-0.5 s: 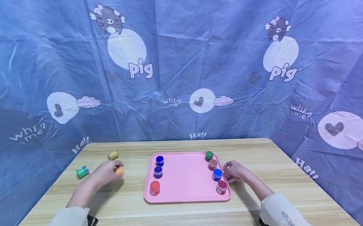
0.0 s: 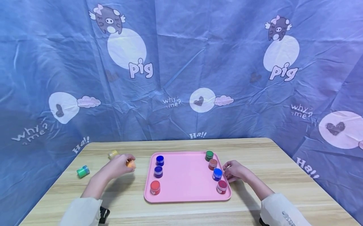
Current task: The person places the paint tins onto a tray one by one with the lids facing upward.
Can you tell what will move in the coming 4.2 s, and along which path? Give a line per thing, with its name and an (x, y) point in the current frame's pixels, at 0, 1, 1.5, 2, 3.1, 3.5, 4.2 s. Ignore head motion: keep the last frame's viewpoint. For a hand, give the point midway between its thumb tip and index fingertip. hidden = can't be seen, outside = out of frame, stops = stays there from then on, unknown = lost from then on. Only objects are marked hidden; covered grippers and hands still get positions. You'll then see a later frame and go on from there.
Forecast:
orange paint tin: (131, 164) (152, 158) (160, 157) (169, 156) (172, 158) stops
left hand: (135, 167) (157, 161) (164, 159) (173, 158) (176, 159) (176, 161) (169, 148)

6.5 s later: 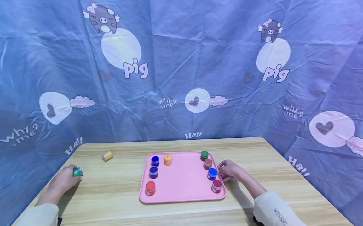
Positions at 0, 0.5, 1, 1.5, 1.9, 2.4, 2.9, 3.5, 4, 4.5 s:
light green paint tin: (78, 172) (80, 174) (83, 173) (90, 170) (98, 167) (108, 163) (118, 159) (134, 156) (146, 156) (160, 158)
left hand: (77, 175) (78, 176) (83, 176) (91, 172) (100, 169) (110, 164) (121, 160) (137, 159) (150, 158) (163, 161)

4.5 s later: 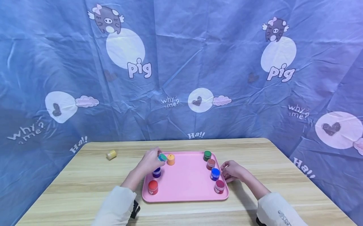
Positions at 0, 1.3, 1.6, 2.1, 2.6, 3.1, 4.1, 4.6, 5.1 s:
light green paint tin: (162, 158) (171, 171) stops
mustard yellow paint tin: (111, 154) (111, 154) (111, 154) (111, 154) (111, 154) (111, 154) (114, 155) (116, 157) (117, 160)
left hand: (166, 160) (175, 174) (175, 175) (177, 171) (160, 152) (134, 148) (114, 157) (113, 159) (116, 161)

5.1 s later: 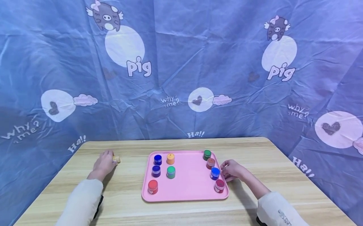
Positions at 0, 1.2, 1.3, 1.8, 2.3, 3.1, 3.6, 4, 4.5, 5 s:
mustard yellow paint tin: (116, 159) (122, 161) (123, 160) (128, 159) (136, 160) (149, 163) (157, 166) (161, 170) (167, 176) hidden
left hand: (115, 161) (123, 161) (124, 161) (130, 159) (139, 161) (154, 164) (162, 167) (167, 171) (172, 179) unknown

